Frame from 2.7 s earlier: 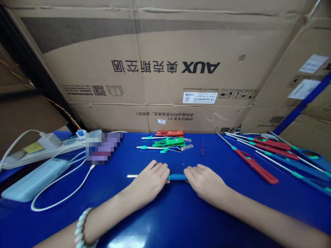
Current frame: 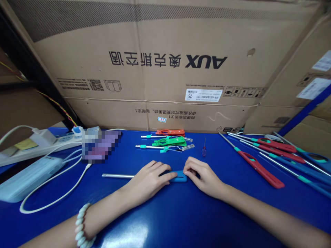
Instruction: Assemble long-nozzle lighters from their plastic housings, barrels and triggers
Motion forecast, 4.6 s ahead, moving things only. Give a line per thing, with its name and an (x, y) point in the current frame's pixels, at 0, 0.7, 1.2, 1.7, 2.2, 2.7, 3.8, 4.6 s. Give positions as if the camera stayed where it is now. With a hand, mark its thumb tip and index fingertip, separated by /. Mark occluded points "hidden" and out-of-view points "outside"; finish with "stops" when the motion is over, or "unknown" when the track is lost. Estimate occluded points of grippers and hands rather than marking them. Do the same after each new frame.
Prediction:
blue long-nozzle lighter: (171, 176) (171, 177) (171, 181) (173, 180) (170, 175) (170, 175) (173, 187) (173, 187)
small red-purple screwdriver: (204, 150) (204, 150) (204, 150) (204, 150) (192, 169) (203, 152) (200, 170) (199, 172)
left hand: (169, 181)/(178, 176) (171, 184)/(179, 178) (171, 186)/(182, 182) (173, 186)/(181, 180) (169, 181)/(177, 177) (169, 182)/(176, 178) (174, 197)/(188, 189) (174, 197)/(188, 189)
right hand: (185, 171)/(186, 176) (185, 173)/(187, 177) (184, 176)/(187, 180) (187, 165)/(192, 169) (195, 168)/(193, 169) (203, 152)/(203, 150) (200, 168)/(195, 160) (199, 173)/(188, 162)

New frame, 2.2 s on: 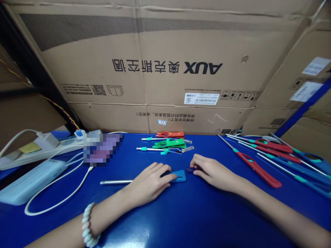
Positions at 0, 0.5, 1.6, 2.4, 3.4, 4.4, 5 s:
blue long-nozzle lighter: (171, 176) (171, 176) (174, 188) stops
small red-purple screwdriver: (192, 169) (202, 153) (199, 169) stops
left hand: (170, 182)/(178, 178) (170, 183)/(177, 179) (175, 197)/(188, 190) stops
right hand: (195, 169)/(193, 170) (202, 153)/(202, 151) (199, 168)/(194, 161) (199, 173)/(188, 162) (203, 172)/(186, 160) (199, 172)/(194, 165) (202, 170)/(189, 158)

